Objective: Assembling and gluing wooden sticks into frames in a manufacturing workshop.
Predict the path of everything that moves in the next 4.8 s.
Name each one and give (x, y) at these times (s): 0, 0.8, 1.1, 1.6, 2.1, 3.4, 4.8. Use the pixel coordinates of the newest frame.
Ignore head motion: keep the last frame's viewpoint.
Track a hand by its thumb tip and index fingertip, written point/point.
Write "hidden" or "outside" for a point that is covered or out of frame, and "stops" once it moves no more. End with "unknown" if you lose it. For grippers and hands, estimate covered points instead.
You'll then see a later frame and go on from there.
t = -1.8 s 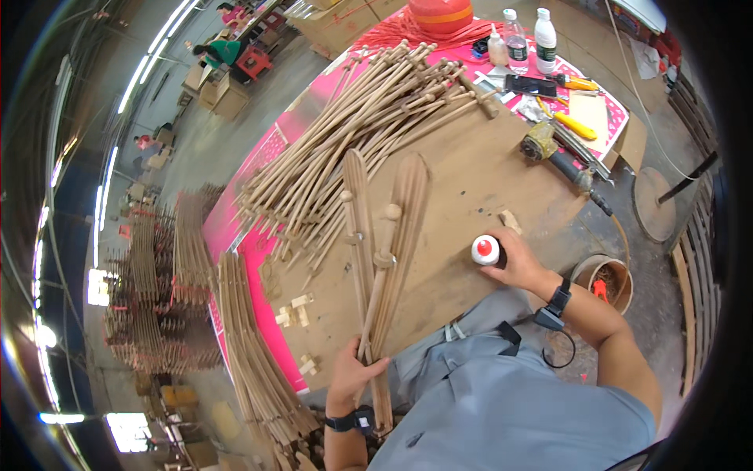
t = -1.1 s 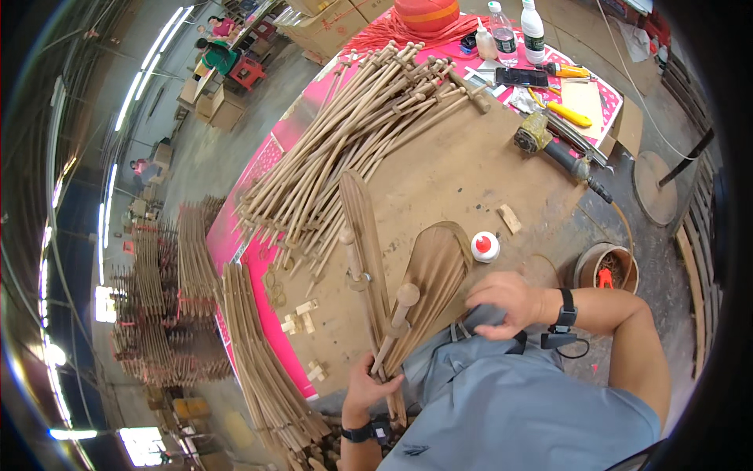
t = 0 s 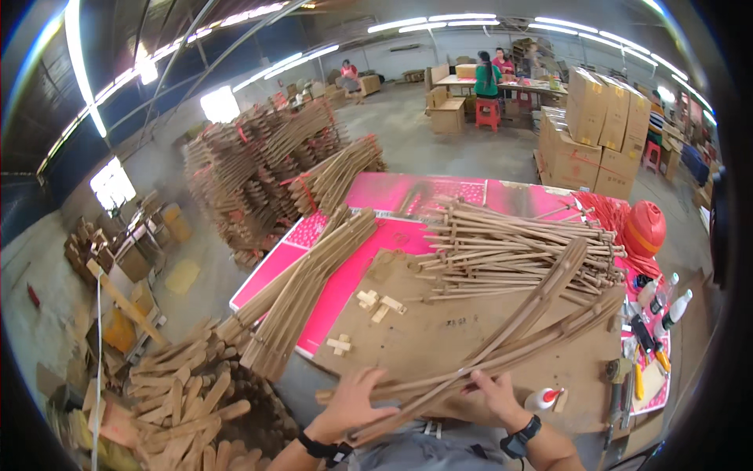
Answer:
crossed wooden slat frame: (488, 359) (448, 325) (385, 301) (282, 259) (286, 259) hidden hidden
left hand: (397, 409)/(385, 375) (340, 443)/(328, 426) (308, 427)/(293, 414) (248, 346)/(235, 339) (250, 343)/(239, 337) (433, 371)/(437, 351) (355, 428)/(346, 435)
right hand: (475, 372)/(467, 370) (454, 307)/(445, 323) (419, 323)/(407, 317) (437, 404)/(438, 398) (448, 407)/(450, 402) (629, 311)/(632, 308) (610, 286)/(610, 283)

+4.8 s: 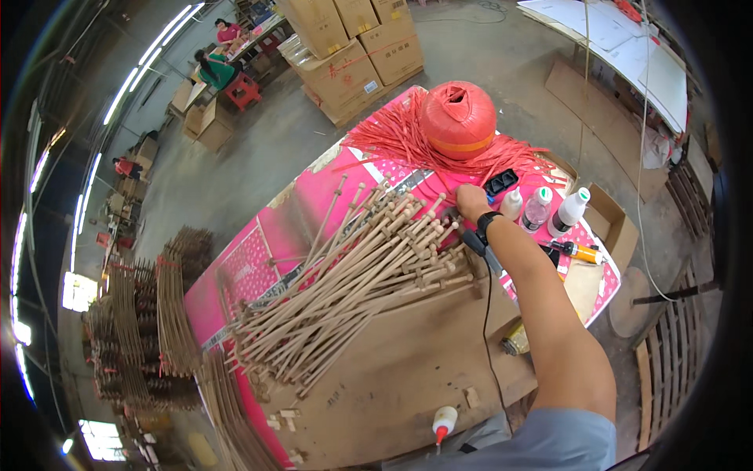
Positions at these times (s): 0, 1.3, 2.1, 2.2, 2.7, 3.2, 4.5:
red plastic string: hidden outside (252, 467) outside outside outside (315, 434)
left hand: outside outside outside outside (305, 468)/(312, 465) (280, 464)/(292, 466) outside
right hand: (461, 201)/(459, 195) outside outside outside outside outside outside

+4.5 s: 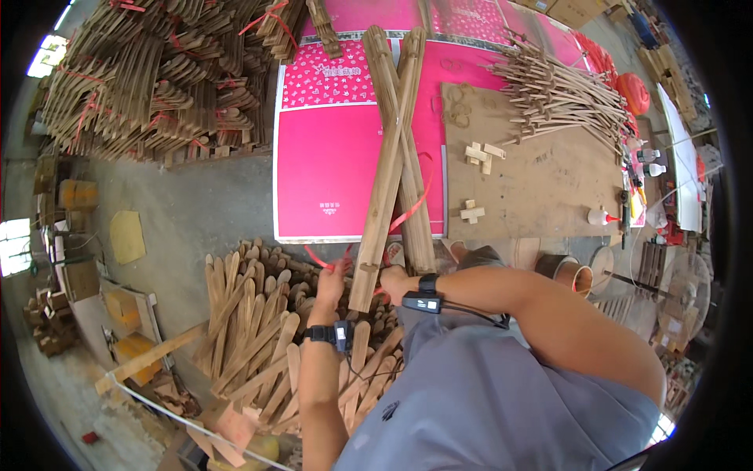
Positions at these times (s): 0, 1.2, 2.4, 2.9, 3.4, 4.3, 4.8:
red plastic string: (333, 266) (371, 296) (371, 288) (357, 266) (359, 266) (358, 261) (381, 246)
red plastic string: (409, 212) (401, 292) (391, 266) (387, 277) (387, 266) (388, 257) hidden
left hand: (340, 257)/(352, 259) (328, 286)/(338, 286) (364, 278)/(363, 267) (359, 274)/(359, 268) (326, 269)/(326, 271) (327, 235)/(335, 239) (369, 254)/(369, 247)
right hand: (374, 277)/(371, 278) (411, 303)/(418, 295) (375, 264)/(383, 266) (369, 261)/(359, 259) (404, 257)/(408, 249) (383, 270)/(385, 268) (383, 260)/(382, 264)

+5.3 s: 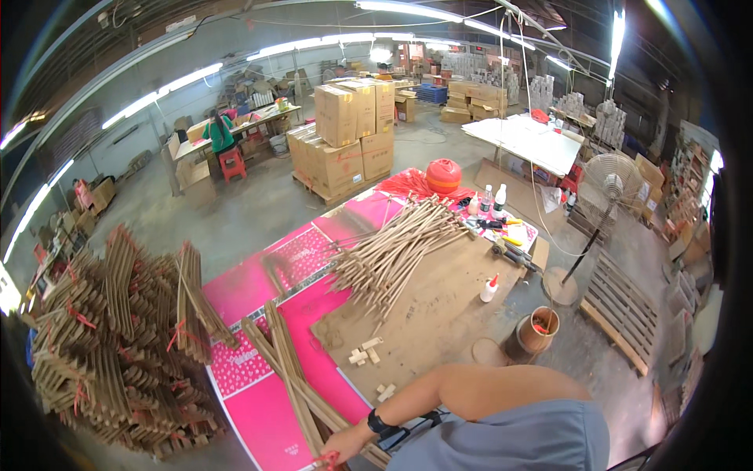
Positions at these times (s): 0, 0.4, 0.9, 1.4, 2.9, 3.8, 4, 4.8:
crossed wooden slat frame: (292, 379) (292, 379) (292, 379) (292, 379) (292, 379) (290, 415) (296, 427) (281, 413)
stack of crossed wooden frames: (304, 392) (304, 392) (304, 392) (304, 392) (304, 392) (302, 414) (306, 426) (289, 423)
red plastic string: (328, 459) (327, 460) (326, 461) (325, 462) (310, 468) stops
red plastic string: hidden hidden hidden hidden (336, 385) (348, 398) (344, 410) (321, 406)
left hand: (327, 466)/(329, 461) (331, 469)/(334, 463) outside/(328, 469) (328, 469)/(319, 462) outside (278, 415)/(303, 421) (280, 426)/(302, 437) (306, 403)/(318, 408)
right hand: (332, 466)/(330, 463) (347, 465)/(349, 462) (325, 468)/(324, 467) (330, 463)/(322, 464) (343, 315)/(338, 321) (329, 428)/(339, 436) (325, 446)/(334, 448) (326, 417)/(334, 421)

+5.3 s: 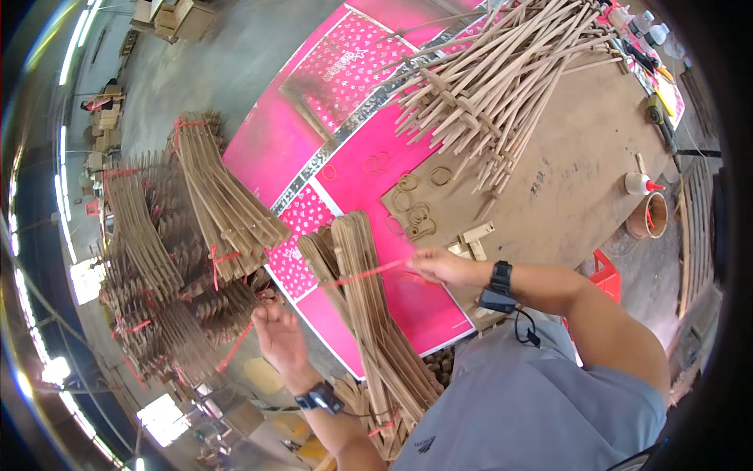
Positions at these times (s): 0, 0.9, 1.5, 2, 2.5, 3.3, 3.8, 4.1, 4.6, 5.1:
red plastic string: (347, 279) (342, 211) (373, 257) (353, 198) (349, 194) (349, 210) (352, 206) (339, 209) (320, 245) (378, 255)
left hand: (255, 318)/(265, 310) (324, 225)/(339, 226) (323, 228)/(337, 229) (321, 219)/(334, 218) (301, 217)/(312, 207) (330, 207)/(334, 202) (334, 208)/(342, 214) (310, 213)/(320, 212) (289, 256)/(309, 246) (309, 261)/(330, 257)
right hand: (409, 263)/(416, 273) (380, 231)/(382, 247) (387, 279)/(396, 294) (383, 244)/(386, 217) (383, 241)/(382, 220) (376, 235)/(371, 218) (382, 243)/(377, 216) (382, 244)/(376, 219) (393, 265)/(387, 254) (411, 255)/(422, 255)

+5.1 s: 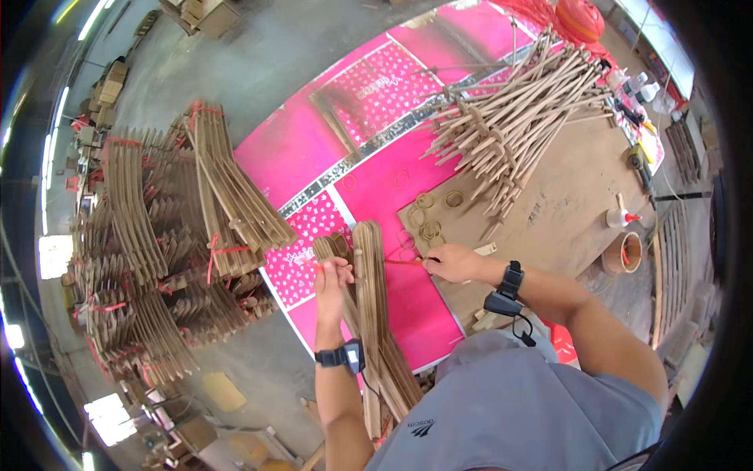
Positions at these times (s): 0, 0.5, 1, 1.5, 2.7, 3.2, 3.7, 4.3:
red plastic string: (394, 263) (351, 279) (370, 259) (365, 261) (363, 261) (375, 257) (382, 254) (379, 261)
left hand: (326, 261)/(346, 261) (392, 273)/(389, 256) (374, 259)/(378, 252) (365, 277)/(368, 272) (333, 236)/(344, 240) (360, 234)/(364, 236) (386, 257)/(385, 254) (379, 261)/(379, 257)
right hand: (425, 266)/(432, 268) (361, 289)/(364, 300) (379, 246)/(379, 241) (379, 264)/(372, 258) (373, 252)/(379, 266) (397, 252)/(405, 264) (388, 252)/(390, 245) (397, 274)/(397, 267)

